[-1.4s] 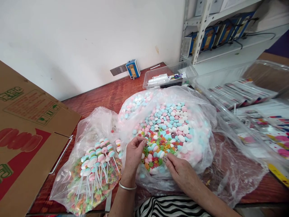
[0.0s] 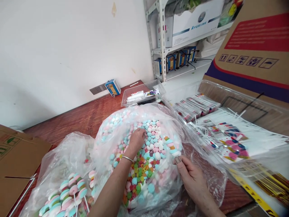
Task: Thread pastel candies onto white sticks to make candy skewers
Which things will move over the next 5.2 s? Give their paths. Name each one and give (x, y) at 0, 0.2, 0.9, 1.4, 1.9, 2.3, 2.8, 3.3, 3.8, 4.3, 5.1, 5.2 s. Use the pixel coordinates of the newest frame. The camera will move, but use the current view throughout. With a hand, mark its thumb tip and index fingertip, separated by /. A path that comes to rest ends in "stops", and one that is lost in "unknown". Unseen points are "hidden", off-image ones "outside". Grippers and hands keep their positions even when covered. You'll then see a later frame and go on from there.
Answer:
pastel candy skewer on a white stick: (171, 146) (167, 148) (168, 149) (164, 150) (163, 150) (162, 150) (152, 146) (145, 160) (142, 164) stops
blue and white candy sandwich: hidden hidden hidden hidden hidden hidden (146, 156) (131, 153) (129, 153) (130, 152) (134, 155) (134, 155)
left hand: (144, 135)/(148, 134) (145, 134)/(146, 135) (136, 138)/(134, 137) (134, 140)/(134, 140) (136, 137)/(138, 138) (140, 140)/(140, 138) (147, 157)/(147, 151) (132, 154)/(131, 149) (131, 156)/(129, 150) (131, 155)/(130, 149) (136, 158)/(135, 153) (134, 158)/(134, 153)
right hand: (176, 160)/(175, 167) (173, 160)/(172, 167) (173, 161)/(173, 168) (170, 162)/(171, 171) (169, 163)/(170, 171) (168, 163)/(168, 171) (151, 160)/(150, 157) (152, 174)/(153, 182) (150, 178)/(153, 189) (151, 179)/(152, 191) (150, 177)/(151, 189) (149, 177)/(150, 188)

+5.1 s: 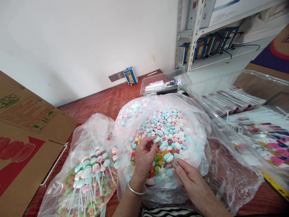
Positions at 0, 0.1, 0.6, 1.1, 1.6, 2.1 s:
pastel candy skewer on a white stick: (165, 150) (164, 149) (160, 148) (156, 150) (156, 154) hidden
blue and white candy sandwich: (157, 140) (156, 139) (154, 139) (149, 141) (146, 145) hidden
left hand: (158, 143)/(157, 139) (157, 142)/(156, 138) (151, 133)/(158, 139) (147, 138)/(155, 143) (144, 144)/(151, 146) unknown
right hand: (173, 163)/(172, 173) (172, 162)/(171, 172) (169, 164)/(164, 165) (169, 168)/(163, 161) (163, 171)/(159, 169) (175, 193)/(180, 204)

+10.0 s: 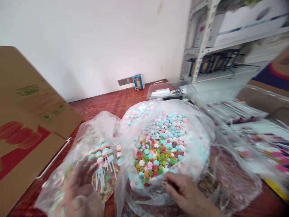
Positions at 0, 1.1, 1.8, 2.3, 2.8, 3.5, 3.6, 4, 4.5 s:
large plastic bag of pastel candies: (165, 145) (162, 143) (162, 133) (160, 131) (158, 139) (166, 142) stops
left hand: (97, 189)/(98, 160) (133, 118)/(128, 106) (139, 109)/(138, 107) (135, 108)/(135, 108) (132, 107)/(133, 108) (154, 149)/(155, 144) (151, 152)/(153, 148) (155, 143)/(158, 140) (158, 147)/(159, 146)
right hand: (165, 182)/(168, 191) (164, 116)/(165, 112) (175, 111)/(177, 98) (165, 94)/(165, 95) (175, 101)/(176, 100) (167, 136)/(165, 136) (168, 137)/(166, 136) (175, 149)/(171, 144) (168, 148)/(167, 149)

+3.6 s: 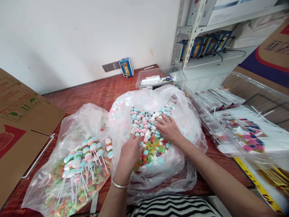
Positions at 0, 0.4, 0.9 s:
left hand: (141, 143)/(142, 139) (145, 134)/(148, 131) (147, 138)/(148, 137)
right hand: (157, 127)/(155, 126) (164, 138)/(160, 134) (157, 138)/(156, 139)

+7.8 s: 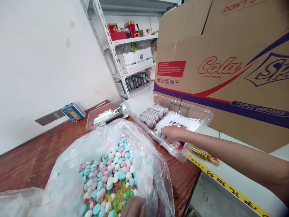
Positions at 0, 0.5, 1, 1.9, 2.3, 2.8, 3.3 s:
clear printed candy wrapper: (163, 134) (162, 130) (133, 149) outside outside outside outside
right hand: (163, 139)/(162, 136) (161, 133)/(163, 134) (133, 157)/(132, 153) (112, 206)/(113, 208) (105, 201)/(107, 203) outside/(103, 216) (104, 215)/outside

